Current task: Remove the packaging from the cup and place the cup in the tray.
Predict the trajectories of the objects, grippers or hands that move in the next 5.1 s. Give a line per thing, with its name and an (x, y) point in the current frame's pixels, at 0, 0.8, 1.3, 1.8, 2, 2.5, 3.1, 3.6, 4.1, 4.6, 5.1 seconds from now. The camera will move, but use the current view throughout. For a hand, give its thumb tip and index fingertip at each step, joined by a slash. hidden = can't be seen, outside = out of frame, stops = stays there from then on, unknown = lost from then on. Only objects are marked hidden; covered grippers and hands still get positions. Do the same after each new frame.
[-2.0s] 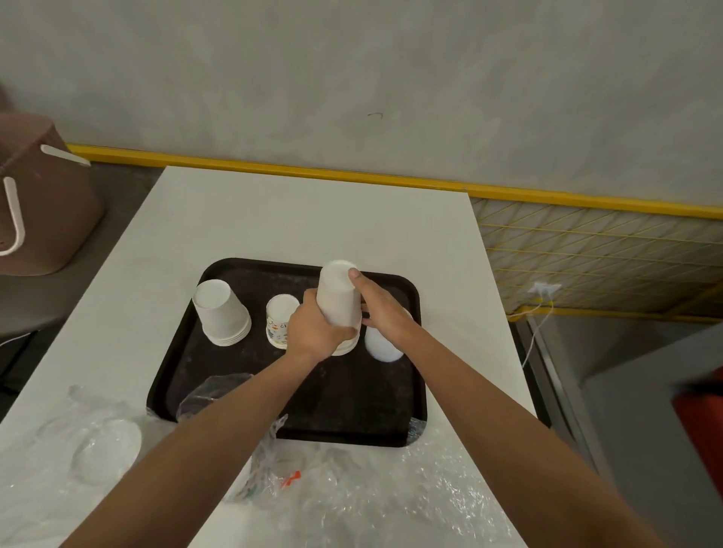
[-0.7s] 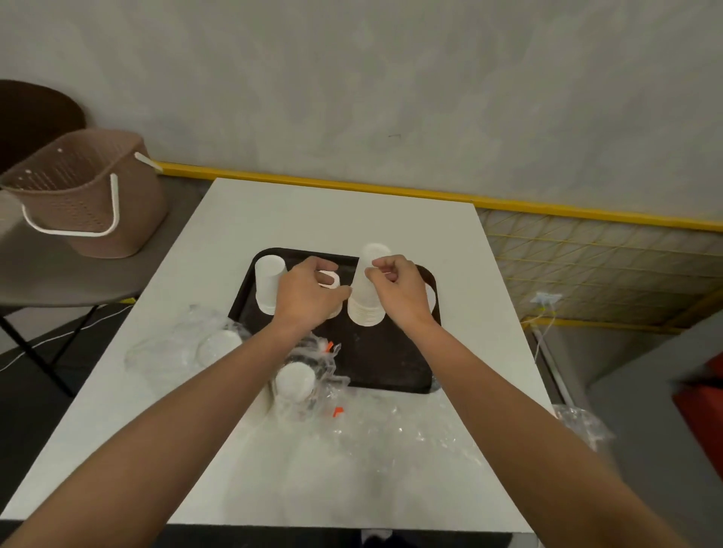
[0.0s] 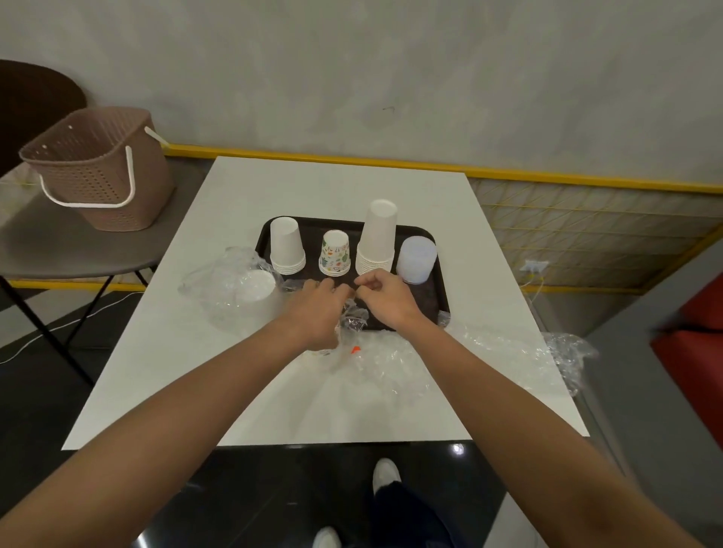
stack of patterned paper cups: (325, 346) (335, 310) (362, 274) (377, 249) (380, 241) (384, 230) (386, 220) (382, 222) (360, 227) (353, 221) (361, 225)
short clear plastic sleeve: (348, 322) (347, 301) (358, 271) (373, 235) (375, 227) (359, 255) (362, 274) (363, 270) (367, 284) (371, 279) (374, 284)
left hand: (334, 339)/(342, 294) (342, 312)/(346, 270) (369, 266)/(357, 225) (361, 204)/(362, 181) (356, 202)/(356, 195) (365, 243)/(343, 203) (372, 231)/(356, 218) (376, 218)/(356, 227) (397, 243)/(364, 226) (384, 228)/(359, 222) (396, 247)/(365, 229)
right hand: (358, 289)/(355, 281) (361, 288)/(360, 298) (373, 252)/(343, 266) (393, 232)/(366, 240) (401, 231)/(372, 236) (410, 229)/(383, 229) (411, 222)/(383, 220) (407, 222)/(378, 222) (412, 233)/(370, 235) (415, 244)/(391, 249) (411, 245)/(391, 252)

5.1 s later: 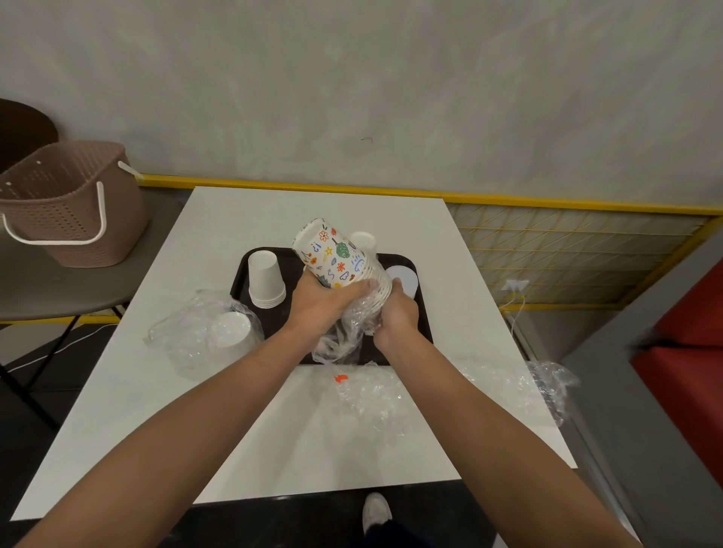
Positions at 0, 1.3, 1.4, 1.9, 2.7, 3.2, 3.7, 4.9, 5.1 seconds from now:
stack of patterned paper cups: (339, 262) (322, 256) (321, 256) (292, 250) (316, 267) (312, 259) (295, 225) (309, 261) (310, 267)
short clear plastic sleeve: (355, 320) (350, 329) (348, 330) (357, 334) (331, 382) (325, 400) stops
left hand: (374, 285)/(343, 265) (367, 290)/(334, 261) (367, 290)/(330, 260) (343, 277)/(305, 254) (357, 301)/(315, 264) (351, 285)/(308, 256) (335, 245)/(292, 229) (326, 273)/(302, 265) (326, 279)/(303, 270)
right hand: (390, 280)/(371, 287) (380, 269)/(373, 284) (377, 274)/(376, 283) (394, 296)/(401, 296) (344, 362)/(343, 351) (361, 296)/(361, 287) (337, 217)/(328, 215) (319, 249)/(310, 236) (319, 260)/(312, 250)

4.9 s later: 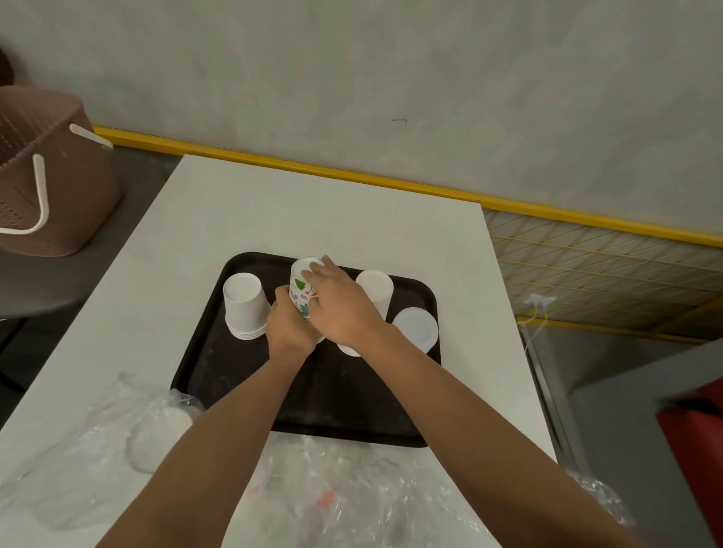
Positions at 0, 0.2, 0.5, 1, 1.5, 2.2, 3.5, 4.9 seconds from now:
stack of patterned paper cups: (304, 287) (305, 295) (305, 295) (305, 295) (311, 301) stops
stack of white paper cups: (160, 438) (160, 438) (160, 438) (160, 438) (160, 438) (160, 438) (177, 441) (130, 390)
long clear plastic sleeve: (102, 452) (102, 452) (102, 452) (102, 452) (102, 452) (102, 452) (161, 441) (94, 405)
left hand: (322, 311)/(293, 295) (321, 318)/(294, 300) (320, 318)/(293, 300) (316, 318)/(287, 295) (317, 314)/(293, 283) (157, 401)/(150, 345) (198, 482)/(186, 402) (101, 364)/(164, 345)
right hand: (314, 294)/(306, 268) (313, 308)/(306, 285) (313, 309)/(305, 283) (305, 299)/(301, 270) (324, 280)/(322, 260) (221, 370)/(233, 346) (174, 425)/(195, 395) (131, 451)/(217, 376)

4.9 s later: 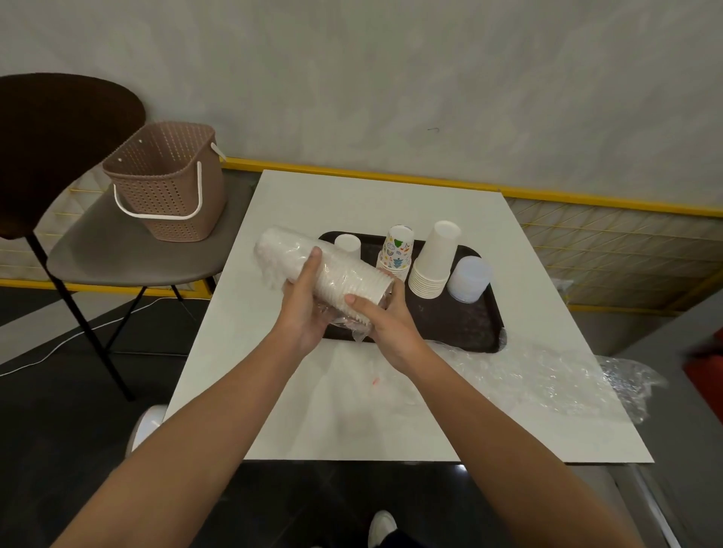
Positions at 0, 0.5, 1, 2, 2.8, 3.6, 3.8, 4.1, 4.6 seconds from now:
stack of white paper cups: (325, 275) (330, 281) (328, 281) (354, 268) (358, 262) (380, 275) (378, 265) (372, 264) (362, 263)
long clear plastic sleeve: (316, 275) (297, 275) (293, 277) (345, 245) (348, 262) (372, 275) (373, 285) (368, 296) (357, 314)
left hand: (321, 248)/(325, 262) (317, 246)/(310, 266) (314, 248)/(309, 271) (361, 260)/(350, 262) (389, 292)/(371, 281) (387, 333)/(365, 286) (382, 327)/(356, 270) (370, 327)/(358, 267) (390, 255)/(361, 229)
right hand: (344, 296)/(370, 271) (371, 290)/(394, 276) (361, 298)/(361, 287) (341, 320)/(365, 289) (348, 321)/(383, 269) (358, 267)/(375, 254) (348, 294)/(359, 270) (348, 317)/(362, 278) (344, 316)/(359, 277)

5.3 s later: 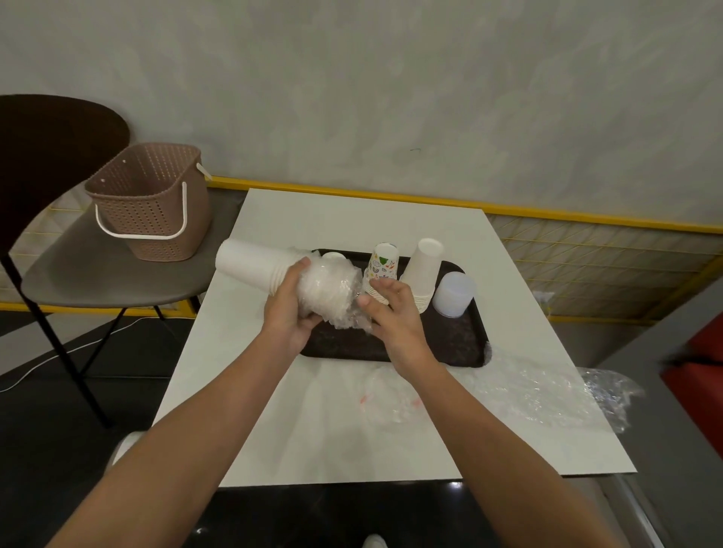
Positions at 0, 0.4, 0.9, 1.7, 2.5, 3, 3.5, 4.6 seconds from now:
stack of white paper cups: (288, 277) (275, 276) (289, 282) (313, 261) (296, 270) (283, 268) (279, 271) (253, 306)
long clear plastic sleeve: (331, 290) (323, 288) (340, 293) (365, 292) (361, 288) (360, 287) (352, 282) (329, 367)
left hand: (313, 263)/(311, 270) (293, 258)/(288, 267) (302, 264)/(299, 269) (372, 303)/(348, 284) (353, 282)/(323, 265) (336, 269)/(323, 264) (320, 266)/(299, 266) (279, 294)/(270, 305)
right hand: (355, 298)/(371, 284) (356, 306)/(358, 310) (382, 279)/(380, 278) (349, 276)/(349, 272) (377, 272)/(360, 269) (374, 271)/(357, 270) (358, 262)/(349, 262) (332, 356)/(334, 339)

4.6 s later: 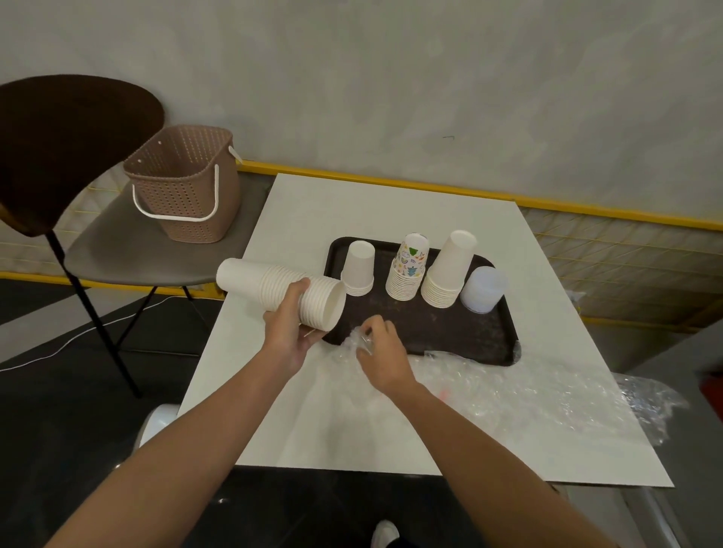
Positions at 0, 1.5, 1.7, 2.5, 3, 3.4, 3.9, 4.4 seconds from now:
stack of white paper cups: (282, 292) (305, 221) (311, 199) (359, 202) (365, 224) (363, 236) stops
long clear plastic sleeve: (354, 356) (366, 367) stops
left hand: (309, 281)/(298, 291) (341, 224)/(309, 230) (348, 206)/(309, 206) (381, 232)/(346, 195) (376, 260)/(350, 221) (374, 263)/(350, 228) (374, 262)/(351, 229) (376, 254)/(356, 225)
right hand: (359, 346)/(361, 328) (343, 222)/(340, 213) (350, 208)/(346, 198) (367, 224)/(370, 200) (358, 203)/(363, 175) (356, 223)/(359, 201) (355, 226)/(360, 203) (359, 207)/(361, 191)

